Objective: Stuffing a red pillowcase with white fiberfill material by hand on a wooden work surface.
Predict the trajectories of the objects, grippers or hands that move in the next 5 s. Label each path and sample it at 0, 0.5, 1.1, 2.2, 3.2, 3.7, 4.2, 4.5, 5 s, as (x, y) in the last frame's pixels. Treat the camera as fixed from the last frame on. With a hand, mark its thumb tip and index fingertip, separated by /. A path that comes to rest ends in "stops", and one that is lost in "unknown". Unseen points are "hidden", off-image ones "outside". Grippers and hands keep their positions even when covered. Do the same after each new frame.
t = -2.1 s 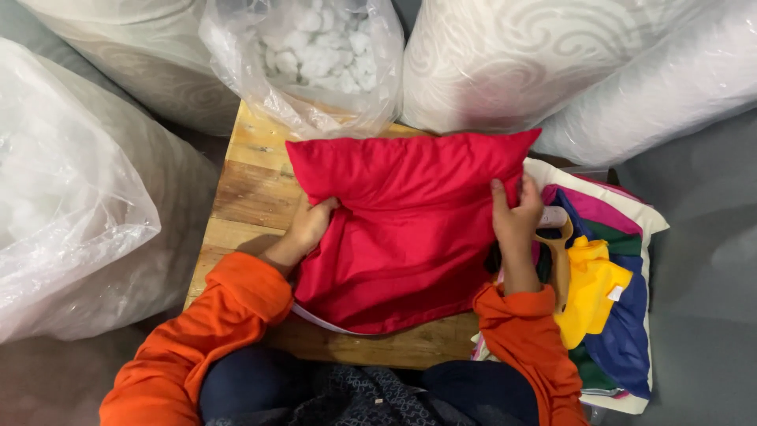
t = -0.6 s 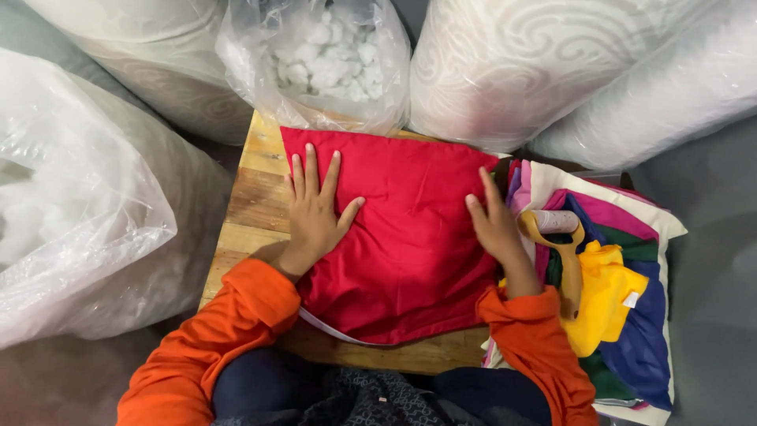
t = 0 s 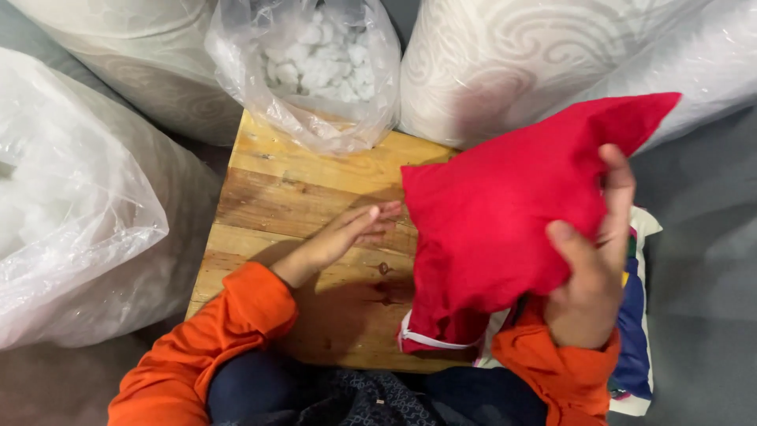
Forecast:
red pillowcase: (511, 215) (356, 236) (382, 224) (377, 227) stops
left hand: (377, 209)/(398, 204) (247, 132)/(293, 137) (318, 215)/(315, 188) (370, 208)/(363, 168) (379, 228)/(381, 177) (369, 216)/(353, 163) (370, 217)/(354, 165) (379, 235)/(381, 186) (366, 211)/(352, 165)
right hand: (552, 230)/(607, 150) (469, 185)/(478, 162) (454, 197)/(486, 155) (419, 190)/(434, 154) (375, 219)/(375, 180) (420, 189)/(432, 152) (432, 192)/(446, 162) (384, 219)/(386, 183) (422, 192)/(435, 158)

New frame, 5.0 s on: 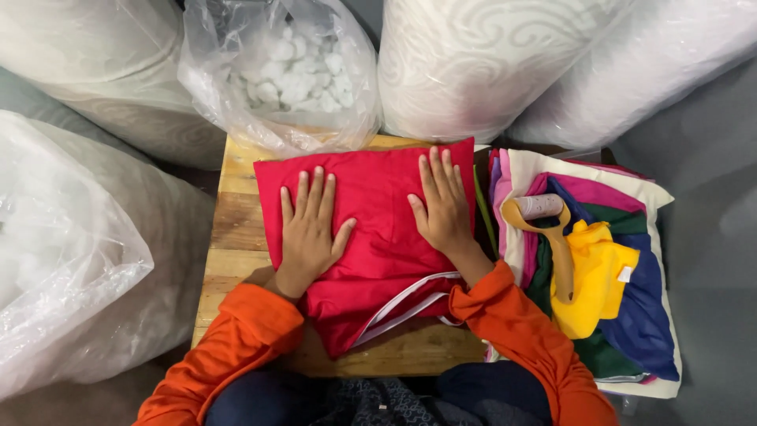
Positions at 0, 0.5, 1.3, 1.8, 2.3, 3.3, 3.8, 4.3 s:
red pillowcase: (369, 237) (373, 238) (367, 236) (371, 238) (368, 238) (374, 234) (356, 270) (369, 228)
left hand: (354, 221)/(334, 176) (312, 194)/(258, 159) (354, 236)/(340, 186) (363, 233)/(342, 176) (362, 232)/(350, 180) (405, 332)/(392, 288) (290, 242)/(295, 226) (269, 213)/(269, 192)
right hand: (410, 194)/(418, 159) (447, 172)/(477, 137) (385, 219)/(384, 176) (409, 196)/(424, 151) (397, 214)/(392, 181) (447, 304)/(442, 285) (410, 301)/(430, 277) (494, 246)/(484, 239)

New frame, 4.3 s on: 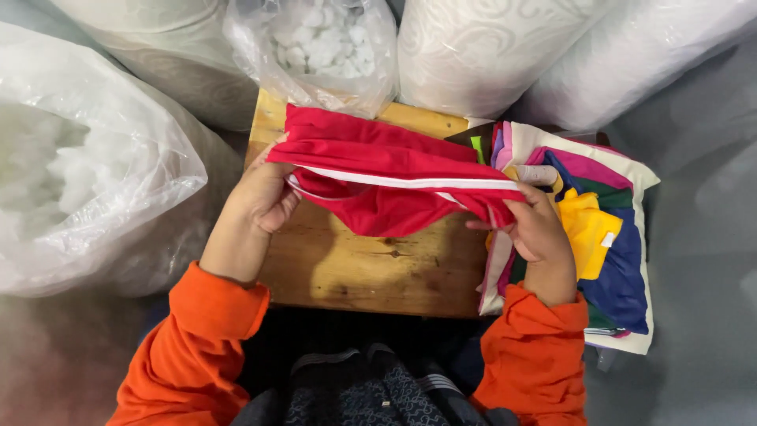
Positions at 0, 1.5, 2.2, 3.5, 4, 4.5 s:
red pillowcase: (388, 173) (381, 186) (393, 183) (368, 205) (370, 236) (398, 258)
left hand: (302, 156)/(302, 139) (241, 128)/(305, 124) (296, 140)/(308, 141) (369, 224)/(381, 223) (367, 253)/(387, 250) (342, 284)/(354, 272)
right hand: (494, 191)/(486, 185) (472, 191)/(476, 186) (516, 188)/(515, 157) (397, 232)/(391, 237) (394, 265)/(399, 272) (439, 284)/(455, 238)

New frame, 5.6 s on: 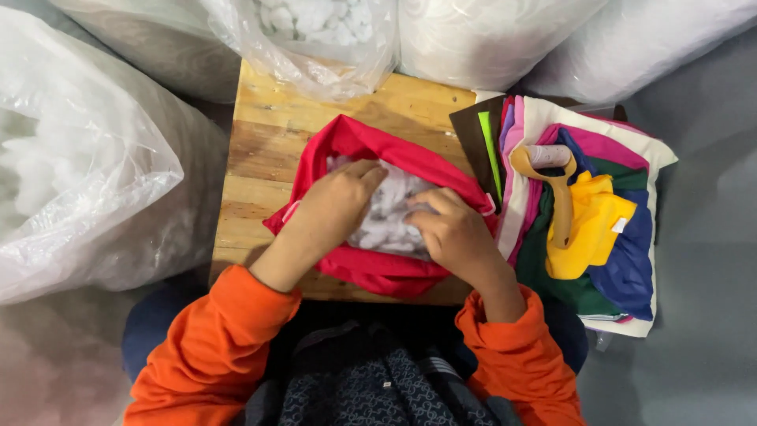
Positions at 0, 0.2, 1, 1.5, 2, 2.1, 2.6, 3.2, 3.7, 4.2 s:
red pillowcase: (381, 211) (385, 227) (381, 207) (379, 216) (377, 207) (380, 206) (370, 200) (360, 191) stops
handful of white fiberfill: hidden hidden hidden hidden hidden hidden hidden hidden (66, 164) outside
left hand: (369, 196)/(385, 180) (354, 242)/(377, 209) (370, 257)/(371, 221) (361, 275)/(385, 207) (359, 233)/(373, 200) (350, 277)/(367, 208) (329, 212)/(336, 188) (24, 148)/(7, 117) (120, 224)/(12, 170) (39, 250)/outside
right hand: (415, 226)/(403, 225) (405, 217)/(409, 194) (405, 250)/(398, 221) (415, 255)/(401, 210) (417, 223)/(412, 196) (404, 241)/(394, 183) (397, 240)/(387, 186) (154, 230)/(131, 224) (75, 194)/(66, 151) outside

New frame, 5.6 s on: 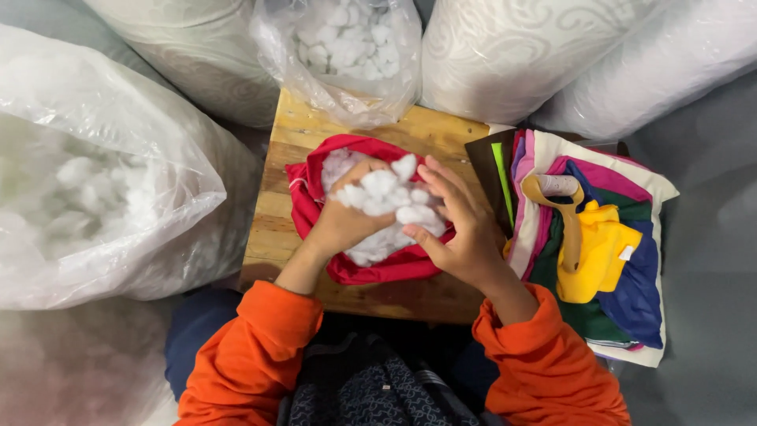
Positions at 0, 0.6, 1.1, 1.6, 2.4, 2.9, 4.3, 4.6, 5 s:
handful of white fiberfill: (390, 193) (332, 167) (374, 183) (354, 173) (377, 185) (339, 181) (405, 174) (413, 196) (353, 168)
left hand: (399, 212)/(390, 172) (353, 187)/(349, 147) (385, 203)/(380, 168) (372, 188)/(365, 156) (398, 188)/(395, 166) (349, 169)/(359, 170) (369, 168)/(369, 156) (428, 224)/(420, 152) (369, 169)/(368, 159)
right hand: (402, 225)/(417, 172) (401, 214)/(396, 203) (432, 191)/(428, 164) (448, 188)/(439, 192) (405, 215)/(404, 205) (391, 211)/(406, 177) (466, 181)/(470, 171) (426, 198)/(436, 191) (459, 176)/(453, 181)

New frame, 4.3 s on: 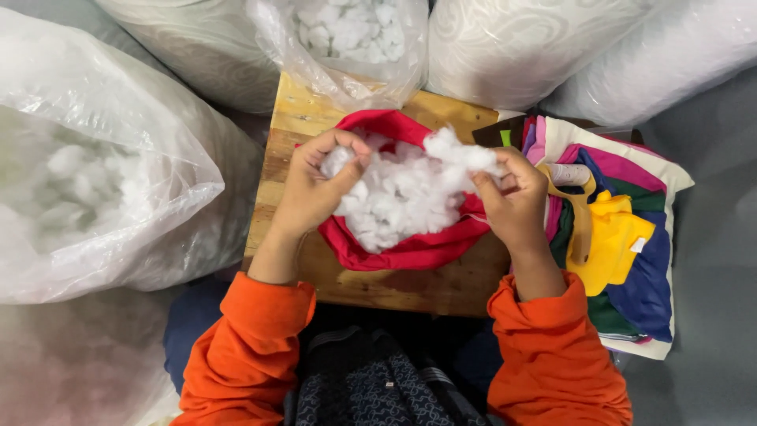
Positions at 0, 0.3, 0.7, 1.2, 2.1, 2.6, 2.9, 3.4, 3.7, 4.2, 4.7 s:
red pillowcase: (400, 194) (400, 194) (400, 194) (400, 194) (400, 194) (400, 194) (400, 194) (397, 191) (398, 191) (426, 186) (429, 188)
handful of white fiberfill: (408, 166) (417, 189) (353, 160) (361, 166) (359, 182) (389, 168) (389, 155) hidden hidden hidden hidden
left hand: (370, 159)/(370, 147) (433, 220)/(425, 142) (371, 161)/(370, 149) (362, 144)/(369, 145) (362, 149)/(390, 155) (377, 163)/(388, 145) (357, 155)/(370, 134) (356, 169)/(368, 149) (378, 194)/(416, 163) (355, 173)/(332, 115) (351, 153)/(342, 126)
right hand: (473, 173)/(477, 161) (430, 190)/(442, 183) (465, 167)/(459, 173) (425, 173)/(425, 160) (434, 188)/(423, 155) (428, 190)/(435, 181) (440, 181)/(440, 160) (442, 174)/(434, 160) (419, 189)/(415, 178) (501, 167)/(509, 155) (496, 176)/(501, 155)

